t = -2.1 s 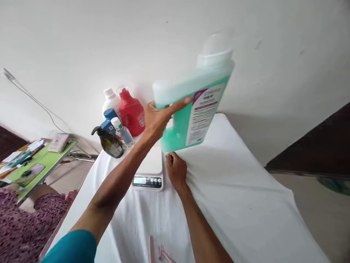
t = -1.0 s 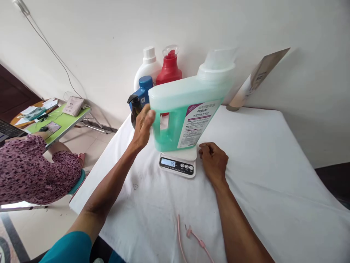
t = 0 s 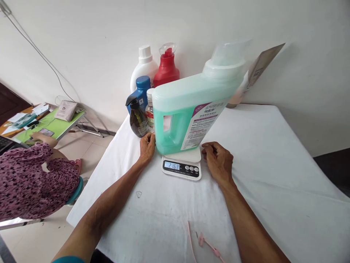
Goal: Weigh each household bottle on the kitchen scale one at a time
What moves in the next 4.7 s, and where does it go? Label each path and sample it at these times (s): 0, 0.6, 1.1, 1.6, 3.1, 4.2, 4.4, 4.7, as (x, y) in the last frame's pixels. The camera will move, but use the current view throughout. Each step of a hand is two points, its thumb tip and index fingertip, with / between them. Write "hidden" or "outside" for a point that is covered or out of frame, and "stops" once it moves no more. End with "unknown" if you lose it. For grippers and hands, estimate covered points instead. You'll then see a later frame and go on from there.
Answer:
large green disinfectant jug: (189, 115) (189, 115) (189, 115) (190, 114) (193, 96) (185, 92) stops
beige squeeze tube: (254, 75) (254, 75) (254, 75) (254, 75) (254, 75) (252, 80) (250, 85) (262, 100)
left hand: (156, 132)/(154, 142) (157, 133)/(154, 143) (157, 132)/(153, 143) (161, 119)/(162, 118) (192, 92)/(173, 87) (156, 148)/(159, 145) (154, 146)/(159, 145) (154, 146)/(158, 145)
right hand: (206, 146)/(201, 147) (206, 146)/(201, 147) (206, 146)/(201, 147) (209, 144)/(202, 146) (210, 144)/(206, 147) (228, 87)/(245, 81) (232, 89)/(247, 86) (232, 107)/(244, 101)

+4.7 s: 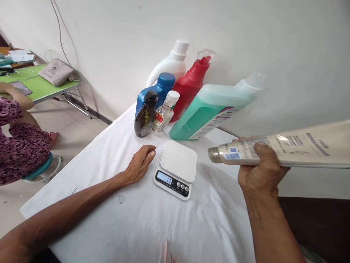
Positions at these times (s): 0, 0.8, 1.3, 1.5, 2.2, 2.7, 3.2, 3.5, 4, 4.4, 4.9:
beige squeeze tube: (284, 150) (219, 139) stops
right hand: (250, 143)/(263, 142) (183, 146)/(187, 146) (240, 182)/(216, 185) (219, 174)/(204, 183) (213, 171)/(201, 181) (213, 171)/(201, 181) (214, 171)/(201, 181) (214, 171)/(201, 181) (213, 171)/(200, 181) (214, 171)/(201, 182) (217, 172)/(211, 176)

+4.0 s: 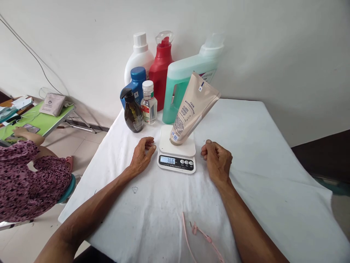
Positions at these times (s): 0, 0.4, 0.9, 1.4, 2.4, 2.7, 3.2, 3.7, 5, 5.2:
beige squeeze tube: (194, 108) (194, 108) (194, 108) (188, 110) (262, 75) (266, 77) stops
dark olive pump bottle: (133, 114) (133, 114) (133, 114) (133, 114) (133, 114) (133, 114) (133, 114) (133, 118) (176, 122) (179, 123)
left hand: (154, 146)/(154, 141) (154, 146)/(154, 141) (154, 146)/(154, 141) (154, 146)/(153, 142) (155, 145)/(154, 141) (155, 145)/(155, 141) (154, 149)/(154, 143) (142, 128)/(126, 120) (187, 138)/(173, 127) (188, 141)/(173, 128)
right hand: (208, 138)/(202, 152) (208, 138)/(202, 153) (210, 138)/(210, 145) (167, 132)/(181, 123) (239, 92)/(253, 85) (234, 96)/(249, 92) (227, 111)/(244, 105) (207, 133)/(214, 133) (208, 133)/(208, 131) (207, 134)/(205, 132)

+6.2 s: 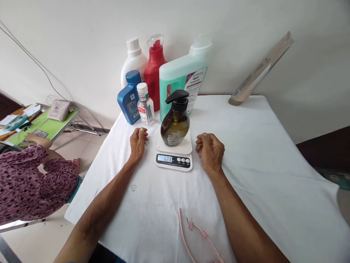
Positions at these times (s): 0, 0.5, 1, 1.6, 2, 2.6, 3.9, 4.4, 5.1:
dark olive pump bottle: (175, 123) (175, 123) (175, 123) (175, 123) (175, 123) (175, 123) (227, 79) (230, 77) (230, 77)
left hand: (143, 127)/(147, 132) (149, 130)/(150, 135) (150, 130)/(151, 136) (151, 131)/(152, 136) (151, 131)/(152, 136) (178, 136)/(164, 117) (233, 89)/(218, 82) (235, 86)/(223, 57) (186, 76)/(172, 91)
right hand: (202, 132)/(198, 140) (202, 132)/(197, 144) (201, 131)/(197, 144) (201, 131)/(196, 144) (200, 131)/(196, 144) (203, 130)/(197, 143) (214, 131)/(203, 142) (211, 130)/(201, 141) (207, 129)/(201, 142)

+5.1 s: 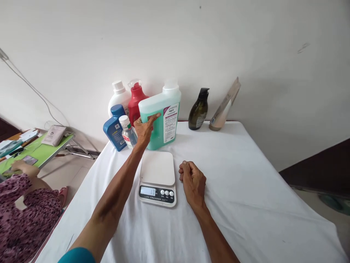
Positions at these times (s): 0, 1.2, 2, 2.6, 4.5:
large green disinfectant jug: (161, 120) (150, 141) (159, 136) (159, 136) hidden
left hand: (159, 112)/(150, 123) (138, 138)/(126, 151) (130, 157)/(131, 165) (132, 158)/(132, 165) unknown

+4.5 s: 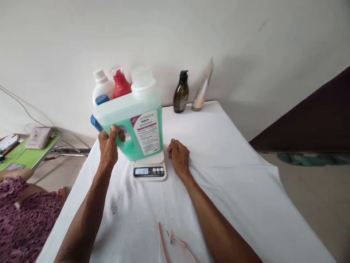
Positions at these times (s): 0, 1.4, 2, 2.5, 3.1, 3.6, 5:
small clear bottle with white cap: (117, 127) (117, 127) (117, 127) (120, 124) (134, 130) (142, 132) (145, 131)

